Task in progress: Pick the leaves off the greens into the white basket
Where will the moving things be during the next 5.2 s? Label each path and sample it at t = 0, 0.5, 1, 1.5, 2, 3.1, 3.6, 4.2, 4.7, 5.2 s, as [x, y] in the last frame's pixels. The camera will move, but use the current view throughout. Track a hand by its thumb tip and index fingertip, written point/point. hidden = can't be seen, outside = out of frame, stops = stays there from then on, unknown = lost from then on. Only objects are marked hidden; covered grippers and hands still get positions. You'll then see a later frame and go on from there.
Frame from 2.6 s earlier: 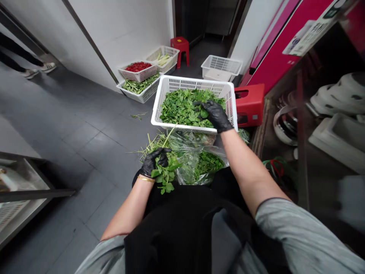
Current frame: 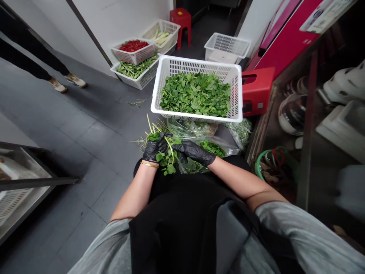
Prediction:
bunch of leafy green stems: [165, 152] [157, 143] [161, 144] [167, 145] hidden [166, 142] [165, 146] [170, 146] [170, 146] [172, 143]
left hand: [165, 131]/[162, 138] [151, 126]/[149, 129] [149, 121]/[152, 125] [155, 123]/[158, 129] unknown
right hand: [173, 144]/[182, 157] [189, 111]/[186, 110] [169, 142]/[168, 140] [173, 137]/[171, 135] [175, 129]/[175, 134] [169, 139]/[169, 141] [170, 132]/[169, 135] [183, 121]/[179, 126] [176, 121]/[175, 128] [172, 131]/[175, 136]

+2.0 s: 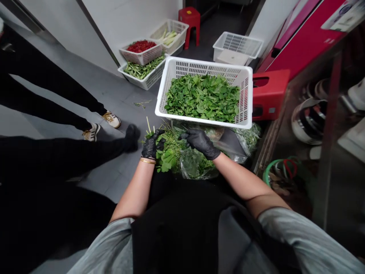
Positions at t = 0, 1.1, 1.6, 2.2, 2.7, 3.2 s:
right hand: [179, 135]/[179, 139] [172, 146]/[172, 147] [174, 139]/[172, 140] [187, 128]/[183, 131] [179, 128]/[179, 134] [175, 137]/[179, 142]

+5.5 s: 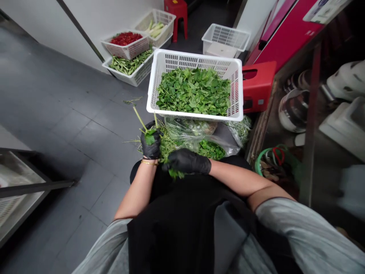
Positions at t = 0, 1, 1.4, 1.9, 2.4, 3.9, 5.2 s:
bunch of leafy green stems: [152, 139] [162, 155] [163, 159] [164, 141] [169, 146] [158, 147] [167, 156]
right hand: [164, 167]/[171, 169] [154, 139]/[157, 142] [160, 131]/[163, 136] [180, 114]/[181, 127] [169, 149]/[175, 146] [170, 136]/[175, 140] [170, 155]/[175, 155]

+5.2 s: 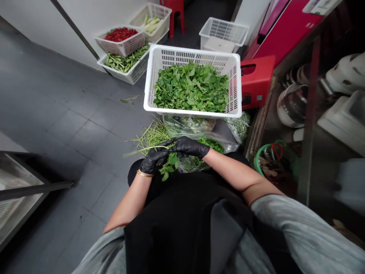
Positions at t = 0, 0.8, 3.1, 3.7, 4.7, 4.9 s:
bunch of leafy green stems: [165, 155] [151, 145] [163, 131] [156, 140] [165, 144] [166, 143]
left hand: [167, 151]/[172, 142] [139, 130]/[146, 128] [153, 139]/[151, 140] [151, 134]/[155, 136] [163, 137]/[163, 137] [169, 142]/[165, 143]
right hand: [168, 153]/[173, 153] [196, 83]/[204, 75] [167, 127]/[168, 131] [167, 135]/[169, 134] [172, 149]/[174, 151] [172, 149]/[172, 151]

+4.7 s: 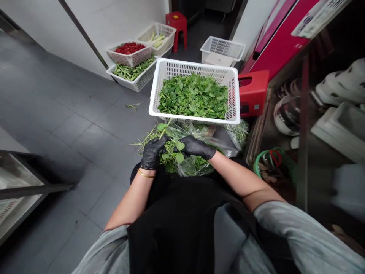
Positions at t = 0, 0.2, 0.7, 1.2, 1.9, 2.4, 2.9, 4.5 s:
bunch of leafy green stems: [169, 146] [170, 145] [158, 133] [164, 140] [159, 139] [159, 138] [147, 131] [163, 148]
left hand: [168, 139]/[167, 140] [173, 144]/[169, 145] [162, 138]/[159, 141] [167, 138]/[164, 141] [163, 142]/[158, 153] [162, 140]/[158, 150] [148, 136]/[147, 138] [163, 143]/[164, 140]
right hand: [175, 151]/[177, 153] [175, 151]/[174, 153] [182, 129]/[181, 136] [162, 146]/[172, 147] [163, 146]/[164, 142] [162, 145]/[164, 145] [197, 87]/[200, 80] [160, 148]/[161, 149]

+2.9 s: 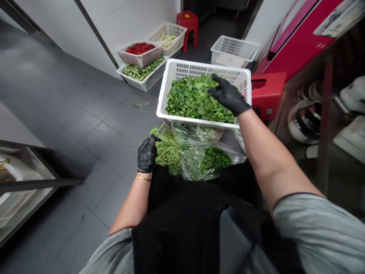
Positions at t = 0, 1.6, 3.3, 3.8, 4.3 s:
bunch of leafy green stems: [155, 134] [170, 152] [179, 152] [178, 157] [176, 158]
left hand: [156, 139]/[154, 141] [170, 146]/[171, 144] unknown
right hand: [209, 90]/[213, 82] [167, 151]/[167, 152] [178, 154]/[176, 152] [186, 150]/[187, 151] [178, 153]/[173, 152]

